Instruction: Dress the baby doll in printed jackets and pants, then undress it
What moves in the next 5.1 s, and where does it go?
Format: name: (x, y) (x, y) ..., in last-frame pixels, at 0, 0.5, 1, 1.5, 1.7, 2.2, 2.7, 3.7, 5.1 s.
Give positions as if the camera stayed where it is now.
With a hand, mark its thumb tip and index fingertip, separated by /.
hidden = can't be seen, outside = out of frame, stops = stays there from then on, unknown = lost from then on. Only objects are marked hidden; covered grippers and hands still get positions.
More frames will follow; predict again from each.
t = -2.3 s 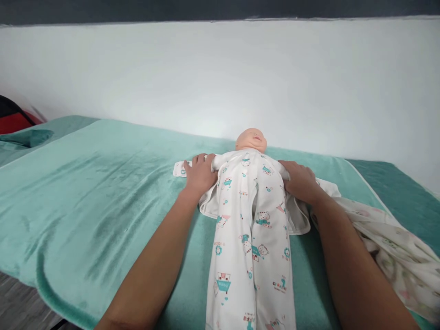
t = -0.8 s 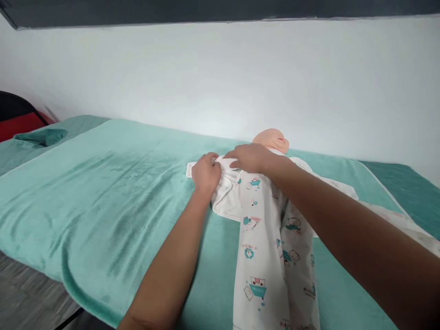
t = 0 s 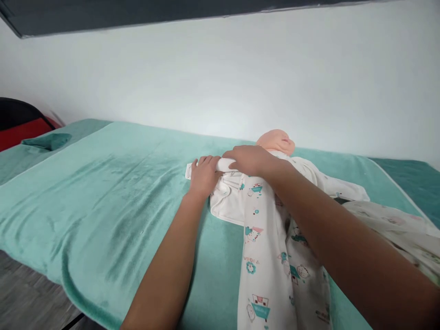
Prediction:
baby doll with white cloth body: (276, 160) (270, 165) (270, 165) (269, 167) (267, 166) (259, 165) (256, 163) (262, 163) (274, 195)
white baby pants with teal print: (280, 252) (280, 252) (280, 252) (280, 252) (280, 252) (280, 252) (280, 252) (280, 252) (268, 246)
white baby jacket with teal print: (228, 197) (223, 196) (223, 196) (315, 212) (314, 214) (311, 211) (314, 209) (324, 209) (336, 233)
left hand: (220, 170)/(222, 160) (212, 168)/(212, 160) (274, 162)/(281, 156) (298, 176)/(298, 172) (298, 183)/(299, 180) (294, 179)/(298, 171) (291, 173)/(294, 171) (297, 168)/(302, 161) (259, 171)/(256, 170)
right hand: (231, 166)/(228, 166) (309, 180)/(299, 164) (300, 172)/(294, 164) (318, 176)/(305, 166) (315, 174)/(304, 166) (320, 177)/(305, 167) (323, 177)/(306, 170) (359, 172)/(362, 164) (279, 177)/(277, 163)

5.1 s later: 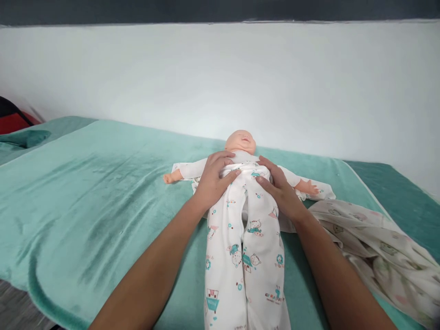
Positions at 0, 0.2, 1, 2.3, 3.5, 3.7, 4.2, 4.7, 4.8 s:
white baby pants with teal print: (244, 241) (245, 244) (244, 276) (237, 264) (235, 271) (236, 281) (238, 286) stops
left hand: (239, 170)/(236, 169) (240, 171)/(238, 171) (222, 195)/(215, 194) (217, 191)/(211, 191) (218, 221)/(210, 205) (217, 237)/(208, 225) (212, 244)/(206, 226) outside/(216, 251) outside/(223, 258)

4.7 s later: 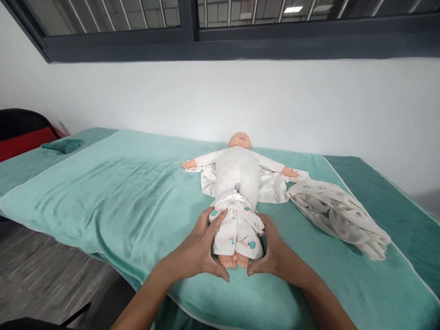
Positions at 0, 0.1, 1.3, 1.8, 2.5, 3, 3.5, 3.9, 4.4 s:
white baby pants with teal print: (237, 225) (238, 223) (243, 243) (239, 234) (245, 219) (261, 217) (251, 209) (231, 194) (193, 210)
left hand: (229, 279)/(224, 208) (228, 276)/(229, 212) (217, 250)/(226, 227) unknown
right hand: (245, 273)/(251, 214) (243, 265)/(252, 214) (243, 248)/(253, 250) (271, 226)/(255, 226) (294, 206)/(299, 181) (357, 185)/(359, 186) unknown

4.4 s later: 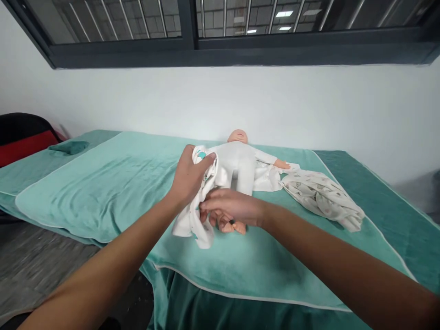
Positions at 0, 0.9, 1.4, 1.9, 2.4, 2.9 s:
baby doll with white cloth body: (236, 160) (238, 159) (189, 145) (178, 148) stops
white baby pants with teal print: (200, 197) (200, 212) (200, 212) (200, 212) (210, 198) (244, 177)
white baby jacket with teal print: (266, 177) (266, 177) (266, 177) (266, 177) (245, 173) (253, 162)
left hand: (212, 155)/(203, 154) (234, 157)/(234, 159) (180, 144)/(182, 147) (169, 152)/(167, 149) (213, 186)/(213, 181) (231, 155)/(236, 147)
right hand: (202, 206)/(205, 211) (238, 135)/(241, 144) unknown

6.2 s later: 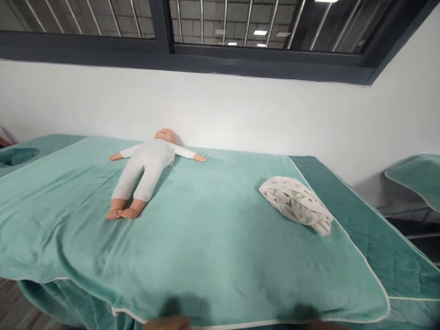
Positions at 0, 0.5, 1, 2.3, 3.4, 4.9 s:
cream baby jacket with floral print: (294, 197) (294, 190) (289, 182) (216, 188) (219, 182) (223, 200)
cream baby pants with floral print: (297, 209) (307, 210) (286, 195) (305, 218) (318, 222) (318, 222)

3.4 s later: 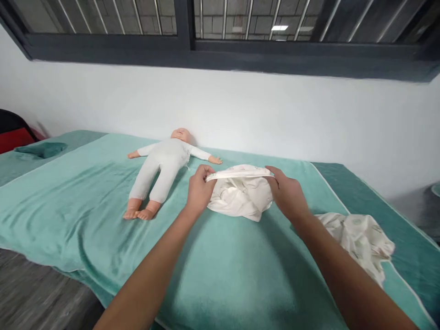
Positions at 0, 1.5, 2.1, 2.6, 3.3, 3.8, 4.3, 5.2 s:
cream baby jacket with floral print: (239, 191) (247, 211) (236, 218) (238, 207) (237, 200) stops
left hand: (216, 177)/(214, 174) (198, 163)/(185, 168) (227, 203)/(223, 194) (226, 186)/(215, 171) (227, 177)/(217, 166) (226, 179)/(218, 171) (224, 180)/(218, 175) (235, 216)/(233, 201)
right hand: (269, 176)/(265, 167) (312, 179)/(310, 182) (242, 202)/(251, 193) (254, 187)/(260, 178) (251, 181)/(257, 177) (251, 182)/(257, 177) (253, 183)/(260, 181) (246, 204)/(245, 194)

